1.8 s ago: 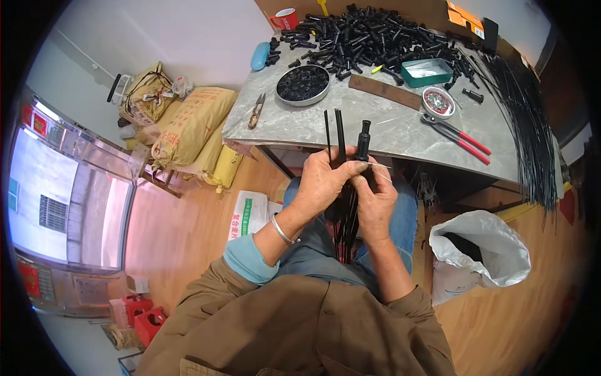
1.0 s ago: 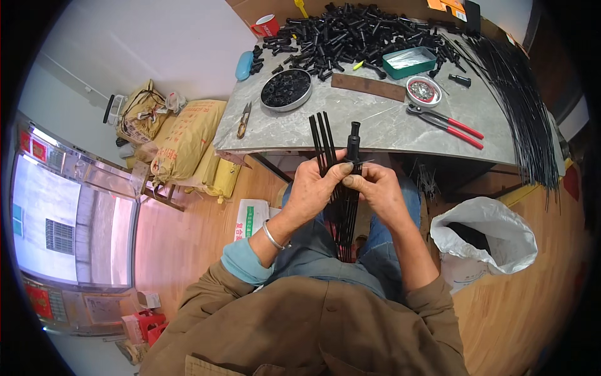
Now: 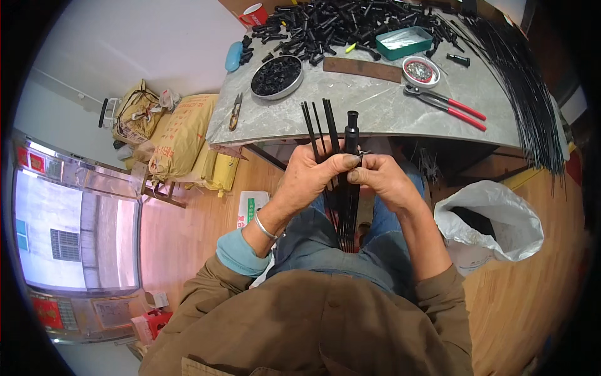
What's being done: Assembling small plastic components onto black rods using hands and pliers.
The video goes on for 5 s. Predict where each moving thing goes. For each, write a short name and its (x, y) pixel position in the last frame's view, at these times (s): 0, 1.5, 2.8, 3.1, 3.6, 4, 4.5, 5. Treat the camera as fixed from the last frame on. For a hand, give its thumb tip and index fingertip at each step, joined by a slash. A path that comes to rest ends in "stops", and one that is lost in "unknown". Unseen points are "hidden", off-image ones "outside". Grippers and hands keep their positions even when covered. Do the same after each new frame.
bundle of black rods with plastic sleeve: (343, 183) (341, 173) (328, 181) (341, 171) (333, 170) (344, 174) (326, 187) (336, 174)
red-handled pliers: (444, 105) (444, 105) (430, 108) (422, 144) (382, 166) (375, 202) (368, 215) (383, 193)
left hand: (348, 160)/(350, 153) (343, 135)/(362, 144) (324, 148)/(341, 162) (345, 138)/(358, 152) (335, 138)/(351, 150) (352, 144)/(362, 150) (323, 151)/(340, 167) (340, 147)/(357, 160)
right hand: (345, 174)/(350, 175) (342, 157)/(355, 141) (427, 119)/(439, 110) (424, 147)/(425, 161) (410, 181)/(404, 164) (396, 217)/(389, 213) (370, 252)/(371, 243) (398, 224)/(403, 211)

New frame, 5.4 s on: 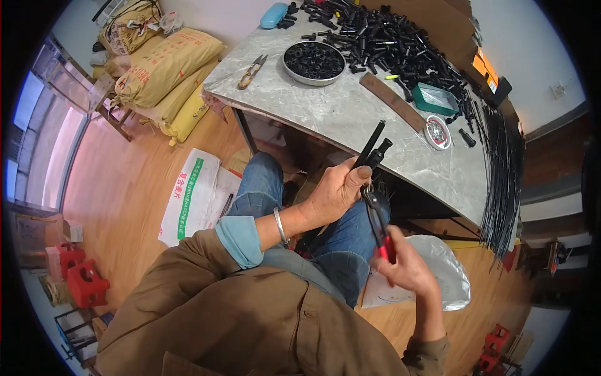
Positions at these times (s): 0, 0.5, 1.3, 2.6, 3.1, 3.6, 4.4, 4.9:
bundle of black rods with plastic sleeve: (345, 190) (344, 193) (347, 191) (351, 201) (342, 193) (344, 189) (351, 191) (349, 202)
red-handled pliers: (380, 233) (382, 244) (394, 230) (393, 227) (404, 217) (398, 220) (382, 242) (382, 256)
left hand: (367, 168)/(366, 183) (368, 170)/(367, 188) (371, 170)/(368, 191) (371, 170)/(367, 206) (377, 169)/(363, 187) (381, 170)/(364, 184) (371, 171)/(370, 186) (370, 183)/(371, 198)
right hand: (376, 256)/(376, 245) (378, 260)/(363, 259) (397, 252)/(408, 247) (394, 237)/(403, 232) (408, 238)/(419, 219) (401, 241)/(409, 229) (379, 257)/(379, 253) (376, 276)/(375, 275)

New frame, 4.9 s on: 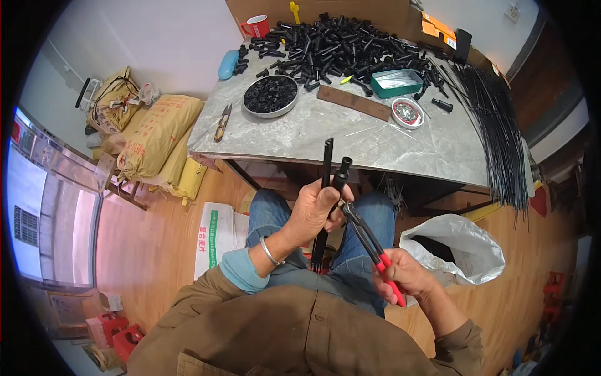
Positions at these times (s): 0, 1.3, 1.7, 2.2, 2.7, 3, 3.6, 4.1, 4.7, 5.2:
bundle of black rods with plastic sleeve: (325, 209) (318, 204) (323, 202) (324, 200) (318, 186) (322, 177) stops
red-handled pliers: (373, 250) (374, 232) (369, 241) (361, 238) (383, 189) (412, 110) (411, 110) (409, 104) (414, 103) (396, 140)
left hand: (332, 186)/(349, 198) (327, 176)/(345, 191) (334, 173)/(352, 193) (335, 169)/(355, 193) (324, 147)/(339, 167) (326, 143)/(346, 160) (326, 145)/(344, 166) (325, 147)/(342, 166) unknown
right hand: (380, 271)/(380, 270) (371, 252)/(370, 254) (365, 250)/(352, 247) (354, 244)/(355, 262) (383, 189)/(385, 185) (414, 112)/(416, 105) (409, 115)/(413, 111) (405, 108)/(408, 104) (413, 106)/(419, 106) (382, 144)/(382, 152)

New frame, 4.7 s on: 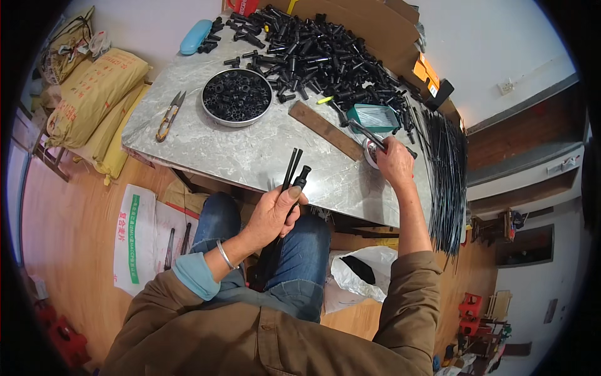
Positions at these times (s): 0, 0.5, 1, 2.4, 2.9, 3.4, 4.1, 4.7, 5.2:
bundle of black rods with plastic sleeve: (277, 222) (281, 226) (284, 237) (283, 233) (279, 234) (282, 240) (269, 238) (275, 234) (212, 166)
red-handled pliers: (380, 145) (367, 196) (345, 220) (336, 225) (332, 223) (323, 285) (326, 281) (330, 260) (336, 174)
right hand: (379, 148)/(384, 148) (352, 197)/(349, 203) (322, 215)/(314, 222) (314, 220)/(303, 219) (314, 227)/(308, 223) (314, 294)/(299, 288) (317, 284)/(308, 281) (318, 266)/(321, 261) (319, 187)/(340, 173)

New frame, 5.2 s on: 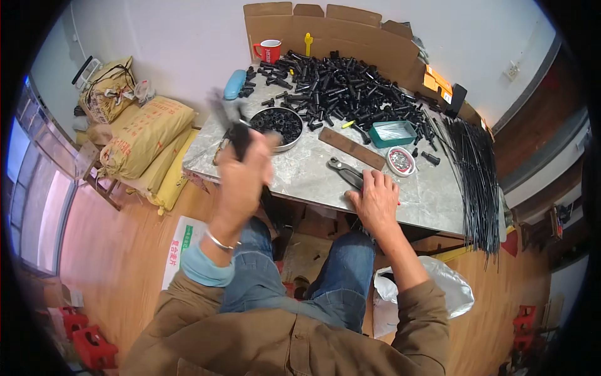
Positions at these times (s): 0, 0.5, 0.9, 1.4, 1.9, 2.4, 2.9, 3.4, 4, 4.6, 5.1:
bundle of black rods with plastic sleeve: (255, 169) (357, 259) (329, 244) (307, 247) (306, 263) (296, 269) (301, 254) (298, 242) stops
small black plastic ring: hidden hidden hidden hidden hidden hidden hidden (271, 116) (312, 197) (314, 197) (320, 196)
left hand: (265, 140)/(268, 151) (287, 229)/(306, 245) (352, 245)/(349, 229) (320, 226)/(318, 224) (333, 233)/(325, 231) (331, 244)/(321, 248) (324, 203)/(322, 204) (272, 122)/(270, 116) (306, 191)/(317, 192) (310, 190)/(317, 188) (320, 189)/(323, 193)
right hand: (349, 195)/(365, 181) (398, 256)/(384, 256) (311, 244)/(316, 240) (318, 236)/(321, 236) (329, 232)/(328, 236) (326, 252)/(323, 246) (316, 233)/(320, 231) (310, 223)/(311, 223) (306, 216)/(304, 218) (308, 214)/(306, 217) (312, 214)/(309, 217)

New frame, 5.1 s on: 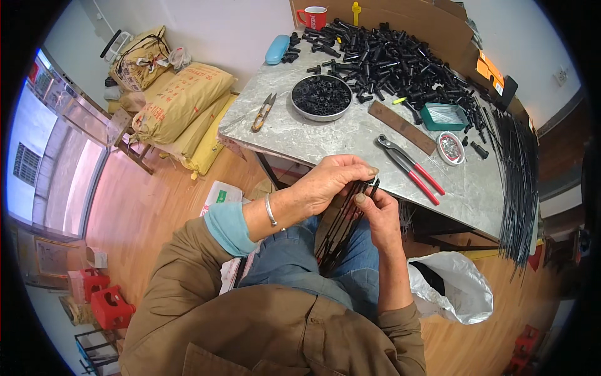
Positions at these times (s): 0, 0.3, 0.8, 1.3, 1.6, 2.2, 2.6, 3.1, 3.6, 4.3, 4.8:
bundle of black rods with plastic sleeve: (342, 226) (348, 229) (351, 229) (355, 240) (351, 231) (343, 239) (338, 238) (345, 239) (337, 236) (336, 231) (341, 238)
small black plastic ring: (369, 177) (378, 179) (376, 177) (376, 202) (374, 179) (361, 188) (354, 188) (361, 195) (350, 179) (354, 192) hidden
left hand: (371, 169)/(373, 173) (377, 183)/(379, 176) (377, 184)/(381, 174) (374, 201)/(385, 199) (373, 183)/(376, 173) (366, 196)/(361, 187) (364, 199)/(360, 192) (371, 205)/(369, 213) (348, 178)/(356, 203) (346, 175)/(357, 205) (352, 183)/(361, 207)
right hand: (358, 195)/(354, 197) (365, 192)/(359, 194) (370, 194)/(364, 200) (362, 215)/(367, 220) (363, 196)/(366, 207) (358, 205)/(355, 212) (356, 204)/(355, 214) (360, 208)/(355, 220) (364, 212)/(369, 200) (369, 203)/(373, 207) (373, 197)/(367, 203)

